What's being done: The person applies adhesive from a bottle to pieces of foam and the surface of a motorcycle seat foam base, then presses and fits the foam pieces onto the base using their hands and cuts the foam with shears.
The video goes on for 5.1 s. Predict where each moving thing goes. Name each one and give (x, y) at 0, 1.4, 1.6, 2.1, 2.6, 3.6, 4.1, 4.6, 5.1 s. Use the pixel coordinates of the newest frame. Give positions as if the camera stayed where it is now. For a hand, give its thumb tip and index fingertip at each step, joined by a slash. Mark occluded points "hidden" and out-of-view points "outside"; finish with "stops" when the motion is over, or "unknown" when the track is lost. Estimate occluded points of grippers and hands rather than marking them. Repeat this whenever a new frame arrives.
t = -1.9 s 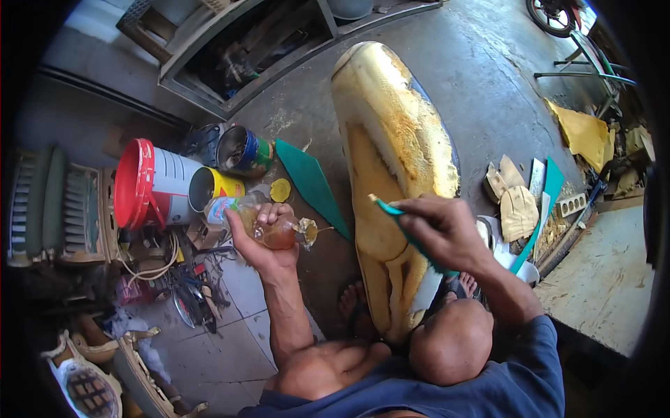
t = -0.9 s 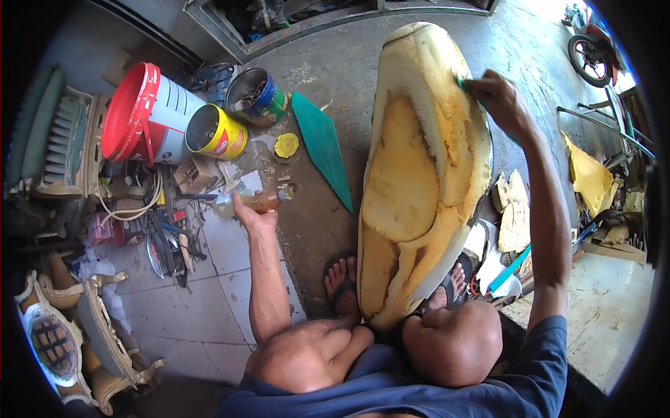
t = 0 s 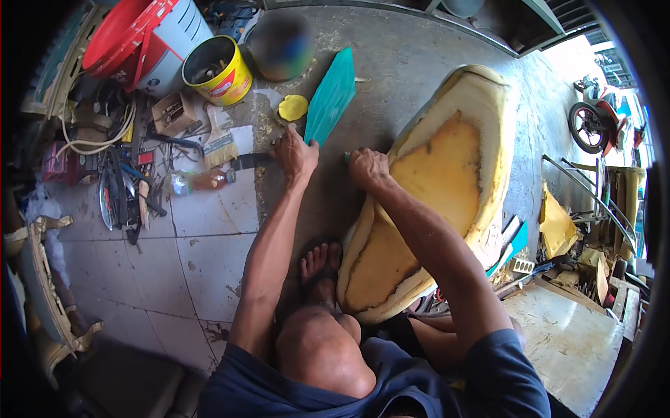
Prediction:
short teal foam applicator strip: (350, 158) (370, 154) (488, 39) (478, 217) (455, 228) (432, 279) (482, 283) (502, 266) (412, 276)
yellow motorcycle seat foam base: (440, 188) (440, 188) (440, 188) (441, 181) (447, 179) (451, 151) stops
long tapered teal foam strip: (511, 247) (511, 247) (511, 247) (511, 247) (511, 247) (511, 247) (511, 247) (511, 263) (455, 208)
left hand: (312, 140)/(294, 128) (269, 172)/(265, 168) (309, 193)/(306, 187) (330, 232)/(324, 232) (342, 181)/(357, 187) (387, 182)/(392, 190) (410, 216)/(410, 214) (394, 205)/(395, 207) (422, 186)/(429, 191)
right hand: (352, 162)/(356, 163) (334, 150)/(323, 145) (495, 44)/(486, 33) (485, 222)/(479, 217) (466, 211)/(461, 200) (468, 283)/(475, 280) (480, 273)/(483, 272) (510, 263)/(513, 250) (412, 284)/(402, 266)

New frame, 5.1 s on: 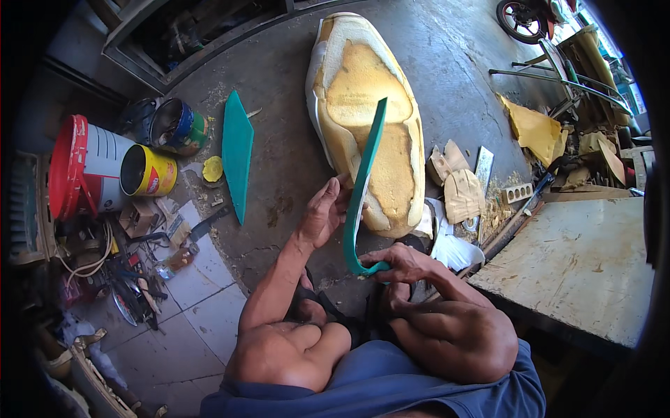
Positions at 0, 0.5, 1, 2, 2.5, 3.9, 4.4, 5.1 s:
short teal foam applicator strip: (379, 266) (380, 276) (410, 265) (421, 226) (467, 223) (434, 233) (437, 241) (432, 227)
long tapered teal foam strip: (362, 188) (318, 229) (333, 226) (325, 248) (333, 246) stops
white foam patch: (424, 219) (424, 219) (424, 219) (424, 219) (445, 214) (402, 232) (393, 218) (393, 229)
left hand: (334, 181)/(354, 179) (275, 198)/(284, 192) (274, 198)/(285, 189) (301, 217)/(294, 211) (304, 215)/(288, 193) (383, 241)/(381, 227) (388, 232)/(390, 223) (380, 237)/(369, 229)
right hand: (381, 275)/(364, 261) (393, 289)/(387, 268) (416, 320)/(411, 283) (413, 229)/(428, 220) (454, 222)/(461, 216) (422, 234)/(420, 235) (420, 247)/(424, 225) (420, 226)/(421, 220)

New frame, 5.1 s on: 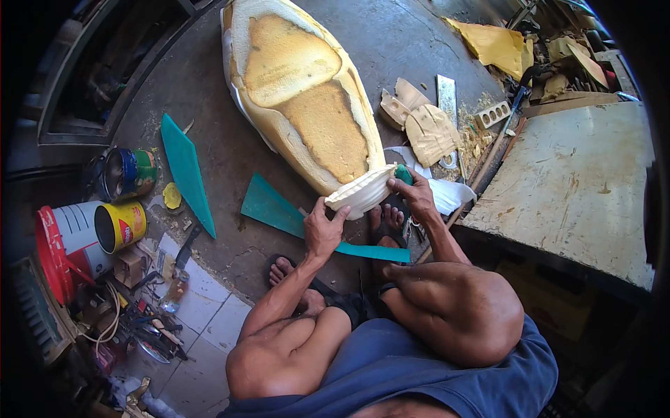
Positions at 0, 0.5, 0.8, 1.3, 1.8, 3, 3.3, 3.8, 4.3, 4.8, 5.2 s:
clear plastic adhesive bottle: (175, 293) (175, 293) (175, 293) (170, 298) (174, 272) (303, 183) (316, 178) (317, 179) (323, 152) (255, 174) (266, 190)
short teal foam applicator strip: (404, 178) (404, 180) (423, 142) (421, 162) (329, 202) (406, 171) (399, 153) (395, 162) (396, 162) (333, 211) (407, 134)
yellow motorcycle seat foam base: (303, 94) (303, 94) (303, 94) (303, 94) (303, 94) (303, 95) (313, 91) (314, 90) (312, 77) stops
white foam patch: (362, 191) (358, 193) (306, 107) (327, 93) stops
left hand: (348, 206)/(335, 200) (346, 209)/(331, 207) (295, 149)/(294, 138) (173, 279)/(175, 291) (161, 269)/(166, 257) (296, 179)/(304, 170) (303, 177)/(308, 168) (304, 179)/(308, 167) (304, 149)/(325, 150) (238, 168)/(253, 173) (248, 182)/(258, 191)
right hand: (389, 180)/(389, 173) (390, 175)/(391, 174) (411, 131)/(419, 132) (411, 154)/(413, 142) (330, 203)/(318, 190) (408, 178)/(406, 169) (402, 161)/(402, 149) (400, 170)/(398, 159) (397, 169)/(396, 159) (321, 197)/(313, 197) (410, 143)/(411, 134)

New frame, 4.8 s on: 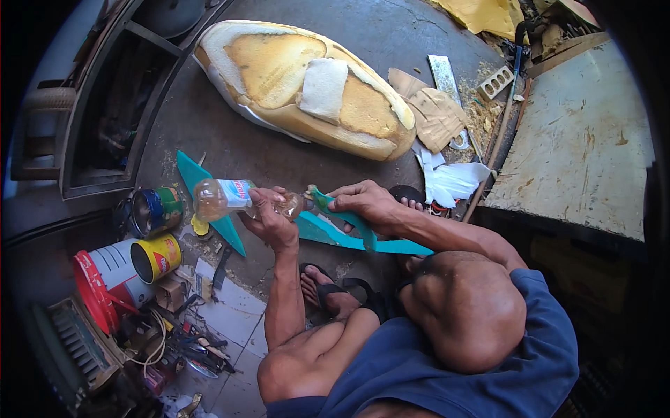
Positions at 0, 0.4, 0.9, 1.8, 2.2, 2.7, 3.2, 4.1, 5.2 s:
clear plastic adhesive bottle: (247, 200) (274, 207) (262, 209) (240, 219) (250, 218) (260, 209) (268, 206) (246, 218) (234, 225)
short teal foam applicator strip: (347, 215) (409, 123) (375, 169) (351, 205) (353, 224) (404, 155) (420, 121) (421, 123) (389, 141)
left hand: (245, 192)/(262, 193) (260, 202)/(273, 208) (257, 200)/(271, 206) (234, 211)/(255, 209) (236, 213)/(259, 214) (237, 206)/(258, 203) (240, 205)/(260, 204) (233, 211)/(253, 210) (234, 216)/(254, 213)
right hand: (332, 204)/(325, 205) (414, 131)/(413, 122) (377, 177)/(375, 165) (358, 214)/(351, 203) (338, 215)/(328, 213) (409, 164)/(408, 151) (423, 129)/(421, 121) (416, 109)/(412, 104) (401, 148)/(395, 139)

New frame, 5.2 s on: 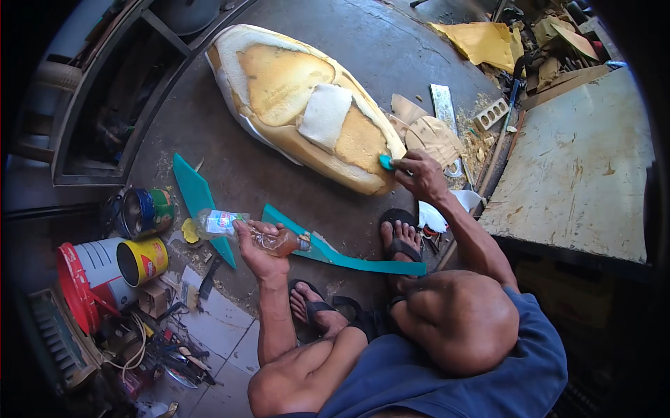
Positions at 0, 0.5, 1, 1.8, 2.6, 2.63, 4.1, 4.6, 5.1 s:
clear plastic adhesive bottle: (251, 232) (256, 224) (239, 234) (242, 234) (239, 237) (239, 238) (230, 237) stops
short teal foam applicator strip: (388, 163) (397, 176) (339, 243) (333, 238) (337, 98) (336, 101) (302, 120) (329, 162) (326, 109)
white foam patch: (326, 115) (326, 115) (326, 115) (326, 115) (326, 115) (326, 115) (326, 134) (342, 126) (329, 137)
left hand: (232, 223)/(251, 222) (239, 217)/(259, 218) (223, 228)/(247, 228) (220, 228)/(242, 226) (226, 230)/(250, 233) stops
right hand: (399, 170)/(394, 162) (399, 189)/(397, 179) (333, 240)/(322, 237) (324, 230)/(319, 229) (347, 104)/(342, 98) (346, 108)/(341, 101) (318, 113)/(308, 111) (348, 164)/(337, 161) (333, 113)/(337, 117)

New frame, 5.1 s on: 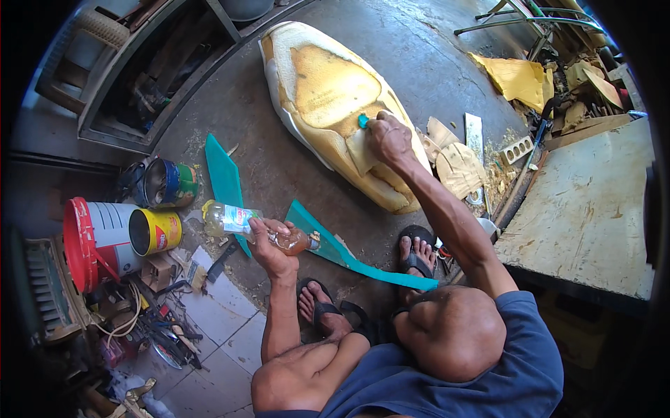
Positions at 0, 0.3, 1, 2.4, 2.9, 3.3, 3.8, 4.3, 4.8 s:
clear plastic adhesive bottle: (259, 228) (262, 224) (246, 230) (262, 224) (252, 231) (240, 235) (306, 215) stops
short teal foam applicator strip: (364, 122) (346, 145) (339, 234) (354, 162) (339, 180) (326, 231) (334, 176) (355, 148) (367, 143)
white foam patch: (363, 149) (351, 166) (358, 161) (343, 174) (340, 173) (340, 173) (340, 173) (330, 182) (339, 178)
left hand: (248, 221)/(270, 228) (250, 216)/(274, 222) (230, 227)/(254, 223) (248, 216)/(270, 218) (230, 227)/(253, 222) (233, 233)/(254, 232) (304, 203)/(316, 202) (312, 206)/(324, 204) (310, 208)/(322, 205)
right hand: (370, 128)/(373, 132) (353, 156)/(352, 152) (326, 219)/(319, 219) (363, 173)/(360, 166) (350, 189)/(344, 182) (318, 222)/(310, 221) (331, 182)/(331, 177) (360, 157)/(359, 153) (370, 155)/(369, 150)

